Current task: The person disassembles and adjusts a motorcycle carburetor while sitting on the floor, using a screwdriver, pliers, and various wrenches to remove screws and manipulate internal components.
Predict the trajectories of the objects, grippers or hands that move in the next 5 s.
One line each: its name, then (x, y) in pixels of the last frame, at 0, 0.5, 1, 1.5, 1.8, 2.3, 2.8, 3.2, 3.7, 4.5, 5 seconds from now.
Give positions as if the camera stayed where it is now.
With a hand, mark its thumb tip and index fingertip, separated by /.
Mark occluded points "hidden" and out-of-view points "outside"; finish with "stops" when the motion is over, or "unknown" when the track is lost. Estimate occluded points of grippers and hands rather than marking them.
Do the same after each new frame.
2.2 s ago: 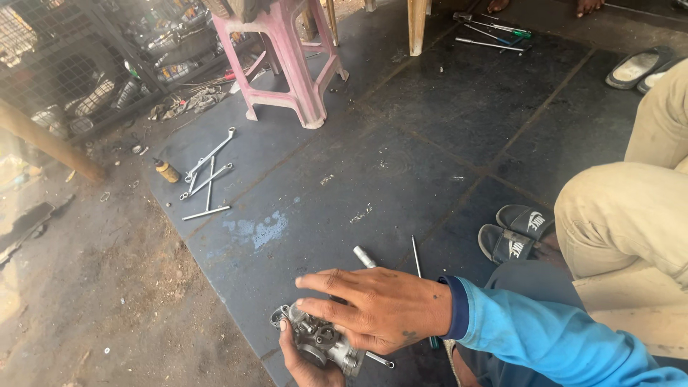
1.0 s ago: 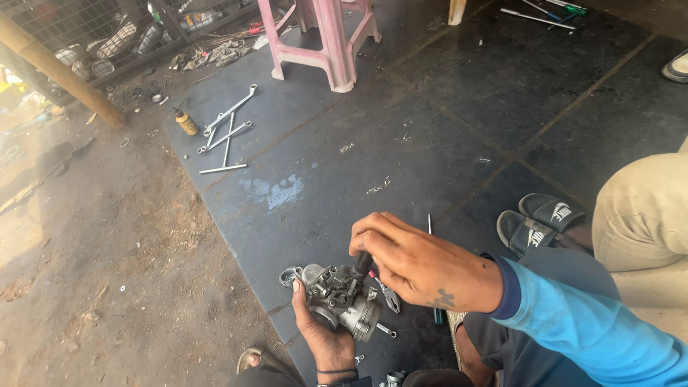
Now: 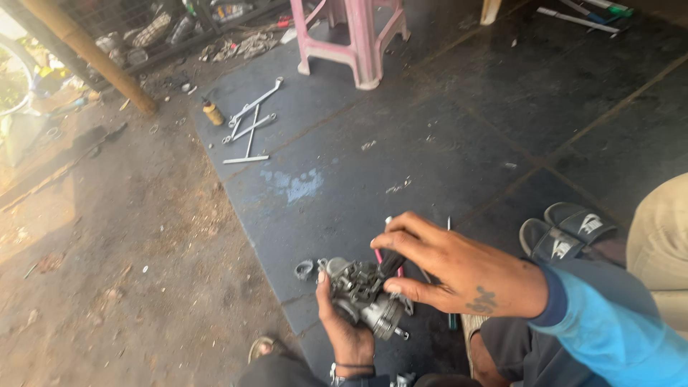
metal motorcycle carburetor: (361, 295) (358, 301) (373, 303) (373, 305) (372, 303) (370, 302) (363, 304) (363, 305) (361, 306) (350, 311) (348, 312)
black-handled screwdriver: (390, 266) (388, 275) (408, 264) (394, 260) (396, 245) (381, 246) (375, 247) (394, 241) (387, 247) (364, 294) (361, 301)
left hand: (319, 278)/(339, 268) (317, 281)/(334, 271) (328, 283)/(345, 273) (328, 286)/(346, 277) (324, 285)/(343, 275) (324, 285)/(343, 275) (315, 290)/(334, 278) (314, 292)/(333, 280) (314, 292)/(331, 281) (310, 297)/(332, 284) (307, 298)/(329, 287)
right hand: (395, 288)/(379, 247) (405, 284)/(381, 271) (413, 263)/(422, 225) (409, 254)/(396, 227) (419, 224)/(386, 220) (386, 263)/(364, 244) (380, 257)/(372, 241) (381, 253)/(374, 241) (371, 264)/(368, 249) (370, 306)/(375, 298) (368, 313)/(360, 288)

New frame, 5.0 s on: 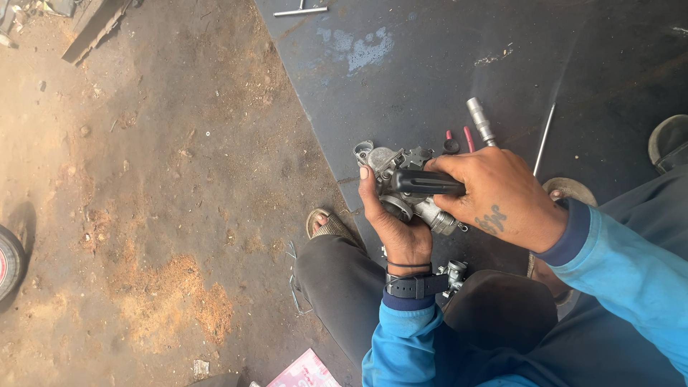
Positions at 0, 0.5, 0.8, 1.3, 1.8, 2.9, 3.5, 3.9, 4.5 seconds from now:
metal motorcycle carburetor: (409, 193) (408, 193) (408, 195) (411, 194) (395, 196) (445, 185) (446, 189) (436, 182) (430, 182)
black-handled screwdriver: (427, 183) (428, 184) (436, 181) (457, 164) (515, 182) (554, 94) (504, 131) (491, 141) (478, 138)
left hand: (362, 175)/(388, 164) (362, 175)/(388, 162) (361, 176)/(386, 162) (360, 177)/(386, 161) (344, 186)/(359, 166) (418, 182)/(425, 148) (429, 190)/(443, 149) (419, 181)/(421, 148) (411, 178)/(420, 155)
right hand: (434, 198)/(427, 167) (435, 200)/(437, 176) (438, 198)/(434, 171) (448, 183)/(444, 151) (498, 192)/(506, 196) (559, 116)/outside (496, 150)/(551, 55) (488, 134)/(536, 79) (450, 168)/(434, 81)

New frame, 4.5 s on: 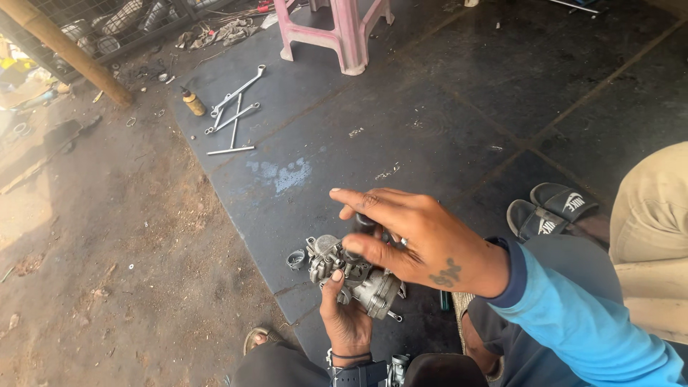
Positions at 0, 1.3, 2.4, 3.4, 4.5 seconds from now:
metal motorcycle carburetor: (353, 275) (355, 278) (358, 276) (365, 278) (368, 278)
black-handled screwdriver: (363, 228) (365, 252) (358, 232) (374, 232) (374, 222)
left hand: (336, 273)/(342, 254) (336, 274)/(341, 257) (339, 274)/(346, 257) (348, 274)/(351, 249) (351, 277)/(351, 257)
right hand: (349, 248)/(333, 197) (362, 241)/(352, 204) (372, 229)/(346, 202) (391, 217)/(389, 204) (379, 228)/(377, 189)

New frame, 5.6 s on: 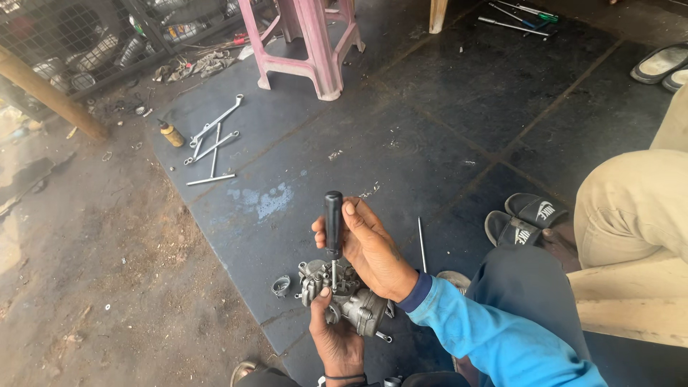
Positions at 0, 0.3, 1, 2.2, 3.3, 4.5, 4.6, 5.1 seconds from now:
black-handled screwdriver: (333, 236) (326, 237) (328, 241) (320, 242) (331, 238) stops
right hand: (350, 207)/(331, 209) (328, 229)/(321, 228) (343, 226)/(326, 227) (325, 258)/(315, 230) (324, 260)/(315, 252) (328, 258)/(338, 217) (328, 256)/(337, 222) (326, 258)/(325, 228)

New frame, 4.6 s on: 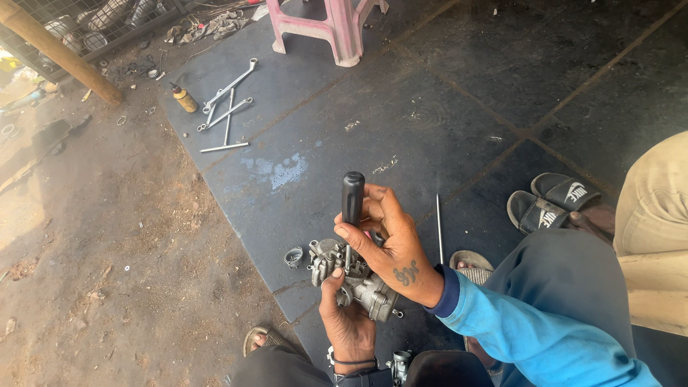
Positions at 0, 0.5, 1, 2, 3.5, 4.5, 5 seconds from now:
right hand: (342, 229)/(352, 195) (341, 231)/(340, 201) (348, 225)/(343, 188) (355, 221)/(340, 196) (347, 236)/(340, 199) stops

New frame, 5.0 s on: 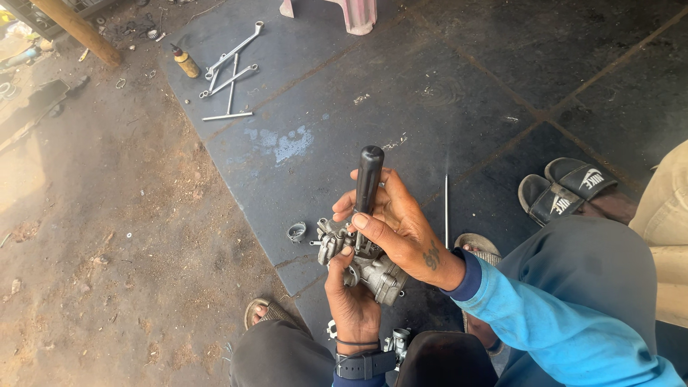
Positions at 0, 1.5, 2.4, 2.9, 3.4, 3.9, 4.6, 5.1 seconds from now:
black-handled screwdriver: (365, 193) (366, 193) (368, 191) (367, 191) (367, 192) (370, 192) (376, 200) (381, 199)
right hand: (359, 218)/(355, 176) (360, 220)/(353, 176) (361, 215)/(355, 177) (358, 217)/(354, 177) (359, 220)/(354, 177) (363, 210)/(355, 182) (385, 207)/(378, 164) (396, 196)/(375, 180)

